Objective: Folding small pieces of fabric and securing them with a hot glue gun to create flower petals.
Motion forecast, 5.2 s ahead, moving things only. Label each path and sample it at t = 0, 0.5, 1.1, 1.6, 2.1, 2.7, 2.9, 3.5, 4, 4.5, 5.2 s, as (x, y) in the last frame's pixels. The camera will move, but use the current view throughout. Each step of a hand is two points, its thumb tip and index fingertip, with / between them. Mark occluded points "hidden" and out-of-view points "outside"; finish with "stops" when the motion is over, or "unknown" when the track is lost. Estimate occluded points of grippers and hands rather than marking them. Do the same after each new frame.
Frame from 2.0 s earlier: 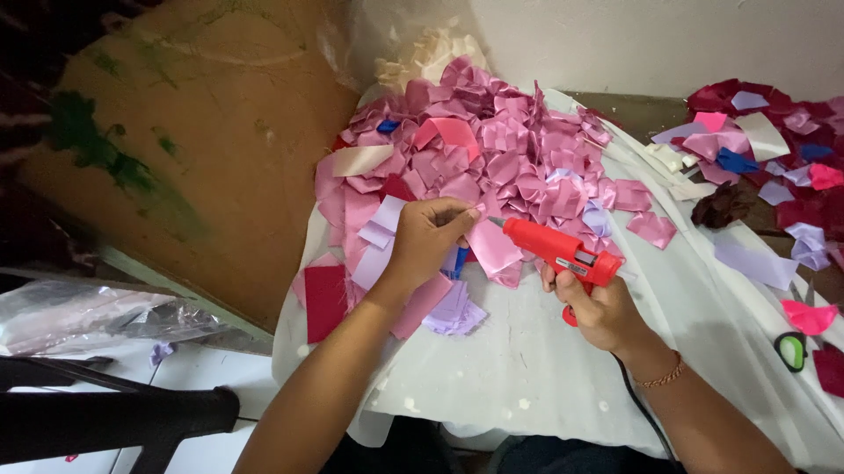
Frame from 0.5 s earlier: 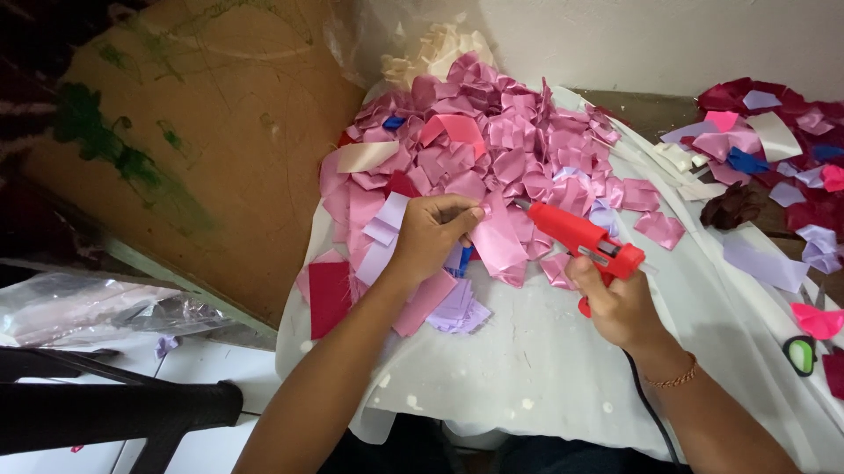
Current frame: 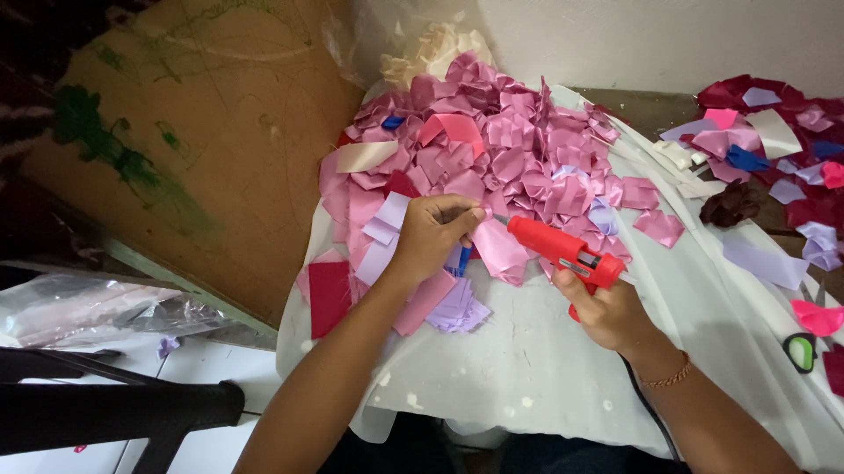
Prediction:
red hot glue gun: (568, 253) (588, 237) (660, 291) (625, 351) (625, 339) stops
pink satin ribbon piece: (497, 244) (498, 242) (494, 234) (496, 243) (512, 278) (527, 290) (529, 290) (531, 291) (532, 292) (533, 296) (535, 300)
left hand: (482, 212)/(486, 208) (480, 214)/(484, 209) (479, 207)/(482, 207) (484, 211)/(486, 219) (508, 251)/(515, 248) (524, 264)/(532, 263) (523, 260)/(533, 261) (527, 259)/(541, 259) (527, 264)/(538, 266) stops
right hand: (566, 281)/(563, 287) (579, 256)/(580, 274) (684, 307)/(672, 326) (637, 343)/(694, 397) (544, 213)/(523, 224) (536, 262)/(527, 258) (542, 264)/(534, 256) (537, 263)/(530, 259) (543, 266)/(534, 262) (543, 274)/(538, 266) (540, 276)/(538, 265)

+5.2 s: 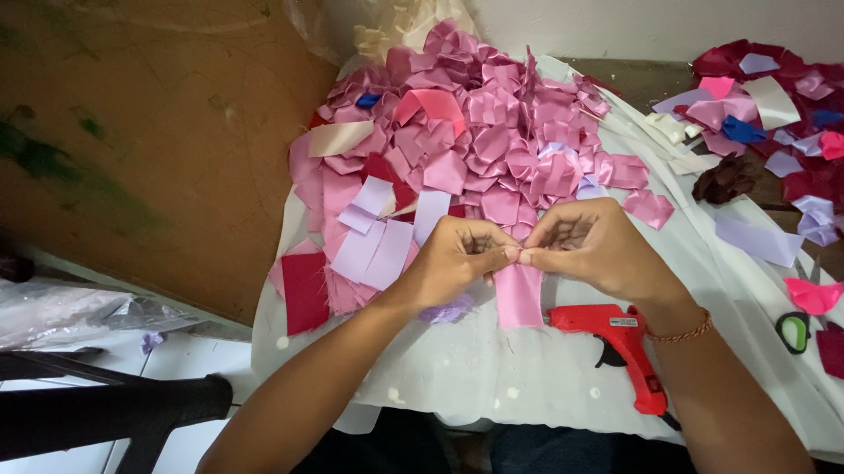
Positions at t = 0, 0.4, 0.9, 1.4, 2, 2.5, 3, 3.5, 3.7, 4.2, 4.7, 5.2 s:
pink satin ribbon piece: (518, 290) (514, 285) (514, 289) (513, 282) (509, 278) (513, 282) (511, 278) (514, 279) (513, 278) stops
right hand: (523, 265)/(521, 253) (522, 261)/(521, 247) (522, 265)/(521, 250) (536, 243)/(524, 236) (532, 247)/(514, 233) (525, 260)/(515, 244) (529, 254)/(518, 241) (529, 256)/(518, 242) (531, 255)/(518, 238) (529, 255)/(517, 236) (527, 249)/(514, 232) (527, 249)/(516, 219)

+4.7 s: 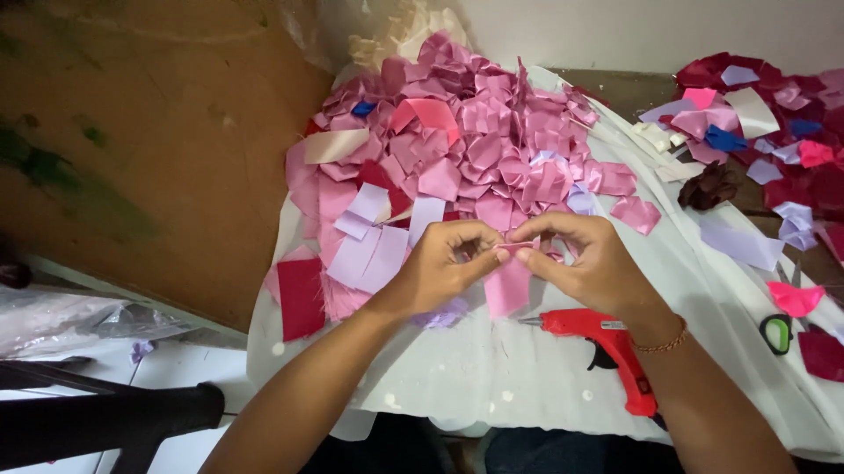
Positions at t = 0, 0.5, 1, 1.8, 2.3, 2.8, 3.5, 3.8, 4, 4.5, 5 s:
red hot glue gun: (603, 332) (603, 332) (603, 332) (603, 332) (603, 332) (603, 332) (603, 332) (603, 332) (603, 332) (603, 332) (625, 330)
pink satin ribbon piece: (508, 280) (509, 277) (526, 270) (506, 214) (507, 218) (509, 221) (507, 222) (507, 223) (506, 225) (490, 215) (474, 211)
left hand: (505, 254)/(504, 259) (505, 257)/(504, 262) (504, 268)/(504, 271) (490, 232)/(494, 227) (504, 251)/(504, 228) (505, 250)/(504, 239) (503, 251)/(504, 251) (503, 253)/(506, 250) (502, 251)/(504, 251) (485, 226)/(480, 238) (473, 219)/(455, 240)
right hand: (521, 255)/(507, 238) (521, 255)/(510, 226) (532, 248)/(524, 227) (513, 247)/(509, 237) (517, 244)/(537, 202) (509, 240)/(512, 246) (511, 245)/(514, 256) (511, 247)/(514, 259) (512, 246)/(514, 258) (607, 219)/(619, 245) (631, 376)/(662, 336)

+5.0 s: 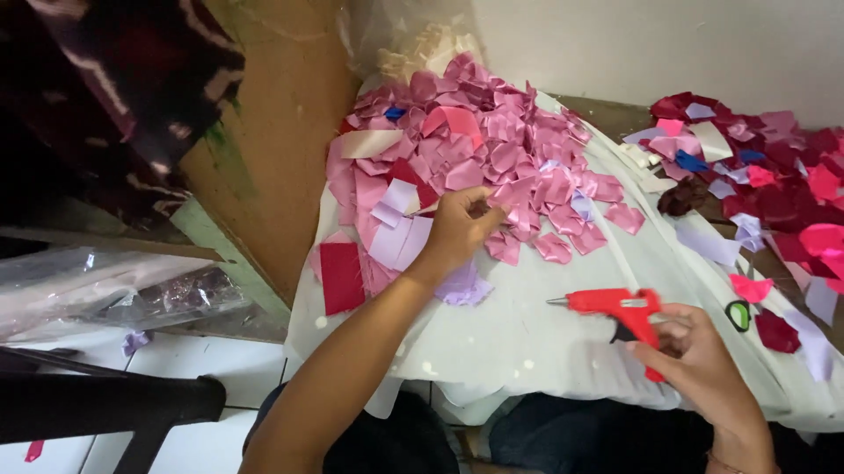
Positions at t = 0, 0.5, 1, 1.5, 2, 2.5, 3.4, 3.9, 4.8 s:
red hot glue gun: (624, 308) (638, 286) (601, 271) (591, 269) (598, 272) (630, 288) (605, 315) stops
pink satin ribbon piece: (510, 199) (517, 201) (525, 211) (523, 213) (524, 214) (509, 201) (515, 203) (539, 220) (538, 217)
left hand: (509, 206)/(493, 223) (513, 213)/(499, 226) (511, 224)/(510, 219) (511, 225)/(513, 220) (513, 228)/(515, 224) (509, 209)/(496, 221) (511, 215)/(509, 217) (527, 236)/(527, 237) (534, 236)/(536, 233)
right hand: (631, 344)/(654, 313) (617, 307)/(602, 326) (579, 279)/(568, 292) (568, 286)/(570, 301) (576, 287)/(582, 310) (638, 290)/(600, 304) (553, 238)/(562, 214) (536, 242)/(546, 238) (542, 240)/(569, 193)

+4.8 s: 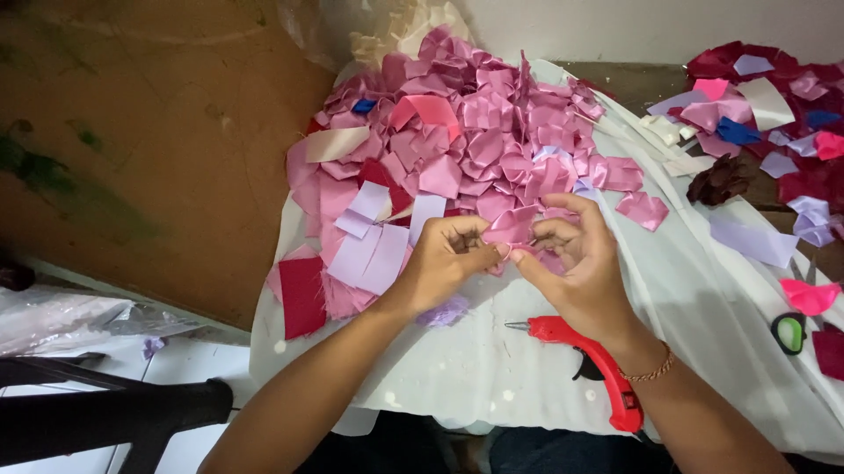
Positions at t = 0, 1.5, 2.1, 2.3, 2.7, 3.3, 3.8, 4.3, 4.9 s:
right hand: (516, 256)/(549, 197) (522, 253)/(545, 198) (513, 253)/(542, 190) (515, 251)/(542, 187) (513, 253)/(534, 199) (513, 253)/(538, 193) (516, 254)/(537, 192) (533, 239)/(525, 239) (536, 234)/(527, 229)

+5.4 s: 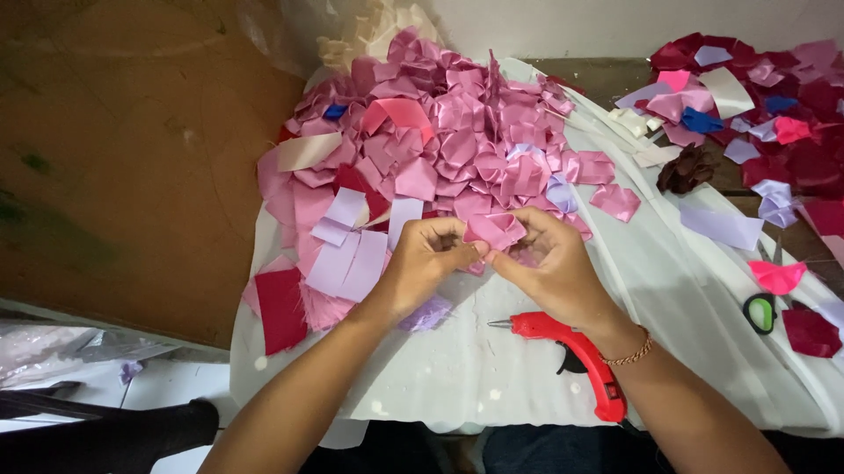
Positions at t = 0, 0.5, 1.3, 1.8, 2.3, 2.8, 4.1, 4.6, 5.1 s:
red hot glue gun: (572, 338) (572, 338) (572, 338) (572, 338) (617, 336) (644, 302) (601, 341) stops
pink satin ribbon piece: (494, 232) (490, 229) (481, 233) (469, 221) (469, 237) (468, 238) (480, 258) stops
left hand: (491, 247)/(487, 251) (484, 248)/(476, 251) (481, 249)/(475, 249) (469, 241)/(411, 246) (469, 250)/(451, 262) (468, 257)/(452, 270) (476, 281)/(432, 285) (478, 281)/(423, 276) (477, 282)/(416, 273)
right hand: (491, 257)/(491, 226) (499, 262)/(494, 223) (494, 260)/(497, 206) (586, 328)/(625, 354) (628, 377)/(622, 354) (630, 336)/(619, 322) (576, 345)/(580, 336) (575, 346)/(587, 330) (579, 348)/(594, 335)

